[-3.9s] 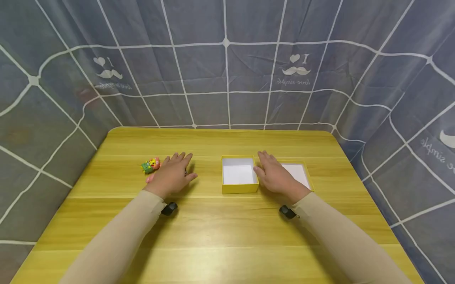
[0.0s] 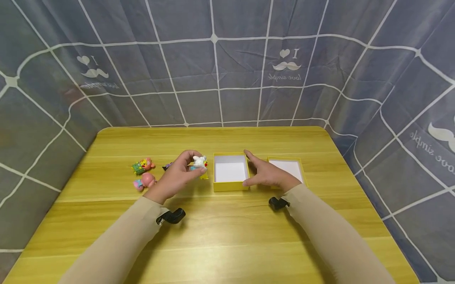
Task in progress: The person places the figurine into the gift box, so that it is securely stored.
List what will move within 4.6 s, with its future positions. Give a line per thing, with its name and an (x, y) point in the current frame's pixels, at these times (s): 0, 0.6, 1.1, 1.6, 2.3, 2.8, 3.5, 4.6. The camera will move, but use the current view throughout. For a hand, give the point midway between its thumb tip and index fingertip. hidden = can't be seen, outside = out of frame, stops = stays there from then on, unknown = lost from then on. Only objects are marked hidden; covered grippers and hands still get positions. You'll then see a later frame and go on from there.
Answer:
yellow Pikachu figurine in white and blue costume: (199, 165) (214, 160) (228, 160) (231, 161) (237, 167) (239, 170) stops
left hand: (200, 164) (215, 158) (227, 159) (231, 158) (236, 165) (237, 169) (236, 172) (236, 173)

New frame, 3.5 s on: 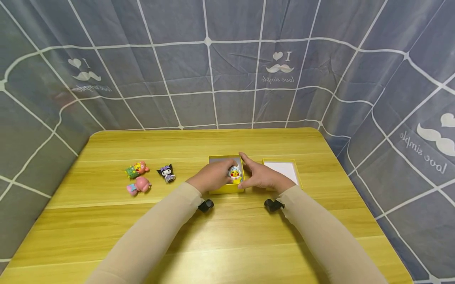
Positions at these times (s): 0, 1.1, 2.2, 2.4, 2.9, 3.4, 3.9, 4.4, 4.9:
left hand: (231, 174) (231, 175) (231, 175) (232, 175) (230, 166) (207, 154) (174, 153) (150, 160) (139, 165)

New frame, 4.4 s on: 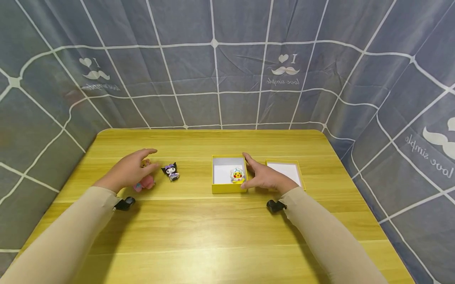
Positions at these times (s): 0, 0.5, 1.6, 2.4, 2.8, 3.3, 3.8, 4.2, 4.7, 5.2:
left hand: (155, 158) (144, 162) (140, 170) (139, 172) (140, 177) (142, 180) (149, 185) (149, 184) (150, 182) (148, 180)

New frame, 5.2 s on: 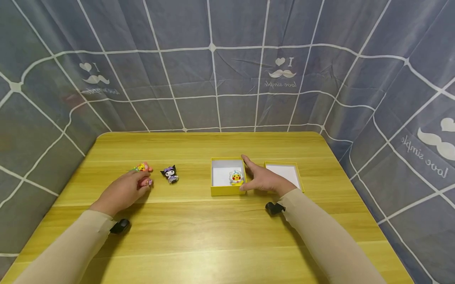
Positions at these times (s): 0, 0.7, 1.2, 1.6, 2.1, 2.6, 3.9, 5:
pink My Melody figurine: (145, 181) (146, 169) (160, 164) (171, 162) (185, 162) (194, 164) (216, 166) (223, 175)
left hand: (147, 182) (147, 168) (160, 163) (172, 161) (185, 160) (195, 161) (215, 165) (220, 174)

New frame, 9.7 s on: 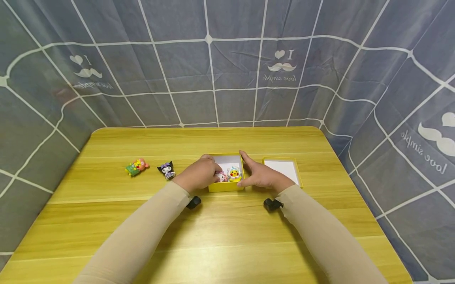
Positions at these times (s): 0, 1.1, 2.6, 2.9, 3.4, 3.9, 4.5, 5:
left hand: (218, 177) (216, 179) (185, 153) (175, 154) (162, 155) (154, 156) (155, 160) (159, 164)

